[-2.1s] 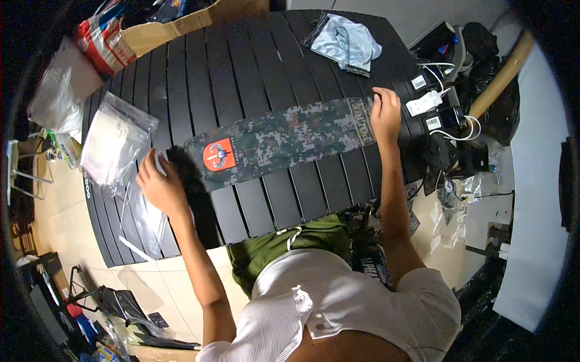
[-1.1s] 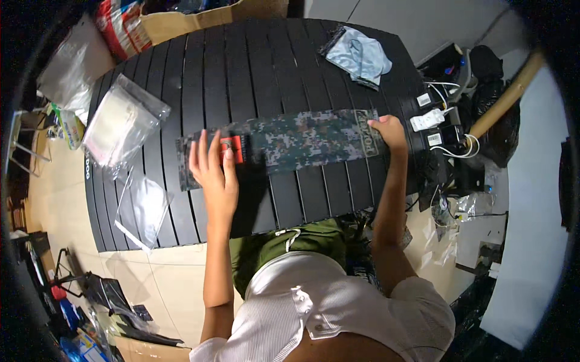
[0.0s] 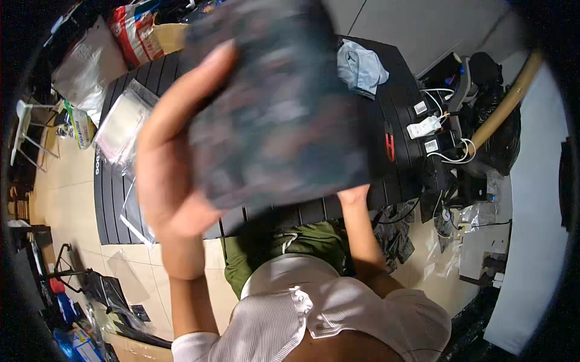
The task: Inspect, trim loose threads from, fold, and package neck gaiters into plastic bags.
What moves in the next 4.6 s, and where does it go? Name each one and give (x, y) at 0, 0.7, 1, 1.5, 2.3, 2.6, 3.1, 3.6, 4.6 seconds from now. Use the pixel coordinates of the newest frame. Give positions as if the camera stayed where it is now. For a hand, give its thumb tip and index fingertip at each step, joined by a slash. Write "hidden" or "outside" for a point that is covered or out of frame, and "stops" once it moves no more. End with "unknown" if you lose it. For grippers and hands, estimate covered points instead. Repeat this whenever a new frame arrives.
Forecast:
camouflage neck gaiter: (276, 109) (275, 162) (276, 160) (279, 161) (278, 162) (278, 161) (271, 164) (271, 161) (276, 162)
left hand: (217, 204)/(200, 73) (177, 179)/(183, 177) (188, 170)/(185, 159) (196, 175)/(194, 161) (195, 174)/(191, 160) (194, 175)/(190, 159) (181, 172)/(177, 168) (185, 173)/(181, 160) (255, 169)/(250, 149)
right hand: (374, 141)/(342, 126) (369, 150)/(372, 140) (361, 127)/(358, 120) (356, 125)/(356, 118) (357, 124)/(358, 120) (365, 121)/(359, 112) (365, 129)/(367, 124) (362, 121)/(363, 110) (357, 144)/(371, 143)

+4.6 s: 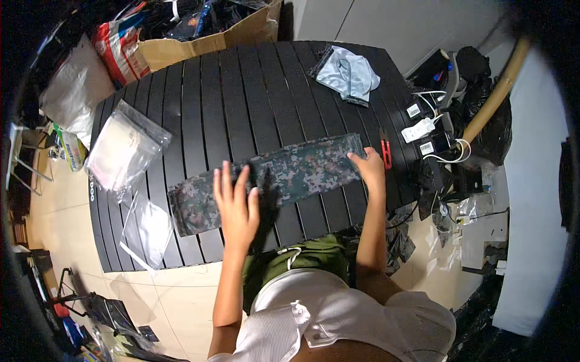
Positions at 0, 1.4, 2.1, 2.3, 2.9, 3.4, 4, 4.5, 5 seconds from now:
camouflage neck gaiter: (272, 179) (218, 201) (239, 200) (248, 205) (254, 216) (250, 194) (253, 199) (254, 174) (257, 174)
left hand: (252, 190)/(245, 170) (175, 213)/(165, 208) (232, 195)/(224, 169) (250, 205)/(247, 177) (257, 273)/(265, 250) (222, 186)/(220, 184) (227, 187)/(226, 173) (246, 209)/(248, 195) (241, 209)/(243, 199)
right hand: (351, 153)/(364, 150) (334, 178)/(331, 165) (300, 249)/(284, 224) (302, 261)/(283, 240) (304, 251)/(289, 245) (261, 166)/(260, 162) (264, 182)/(255, 166) (281, 202)/(274, 178) (285, 200)/(281, 195)

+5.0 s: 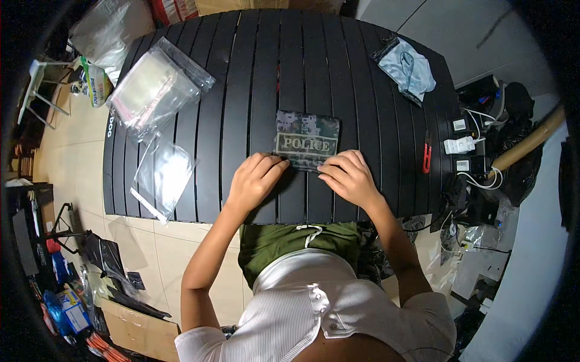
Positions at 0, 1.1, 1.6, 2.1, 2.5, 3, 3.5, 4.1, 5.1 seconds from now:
camouflage neck gaiter: (307, 141) (328, 155) (337, 163) (356, 151) stops
clear plastic bag: (163, 178) (170, 189) (151, 167) (284, 140) (305, 124) (279, 139) (285, 161) (293, 166) (291, 166)
clear plastic bag: (163, 178) (171, 188) (152, 165) (257, 156) (189, 176) (185, 169) stops
left hand: (279, 173)/(285, 163) (170, 218)/(152, 221) (159, 200)/(116, 197) (231, 170)/(215, 146) (161, 166)/(149, 159) (213, 137)/(271, 130) (254, 158)/(289, 162) (270, 162)/(301, 164) (274, 173)/(284, 162)
right hand: (326, 175)/(325, 169) (339, 185)/(332, 172) (341, 186)/(337, 179) (317, 134)/(318, 123) (345, 121)/(339, 115) (314, 181)/(316, 170) (303, 190)/(284, 173) (310, 200)/(309, 182) (296, 199)/(288, 185)

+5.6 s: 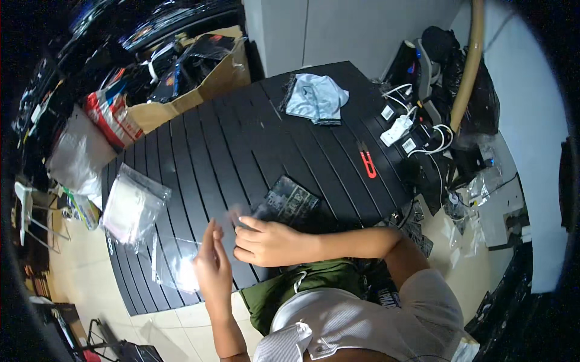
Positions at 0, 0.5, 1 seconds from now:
clear plastic bag: (237, 226) (249, 207) (248, 212)
left hand: (218, 237)/(213, 222) (239, 235)/(235, 215) (206, 248)/(176, 229)
right hand: (250, 253)/(245, 247) (242, 236)/(235, 217) (239, 233)/(216, 217)

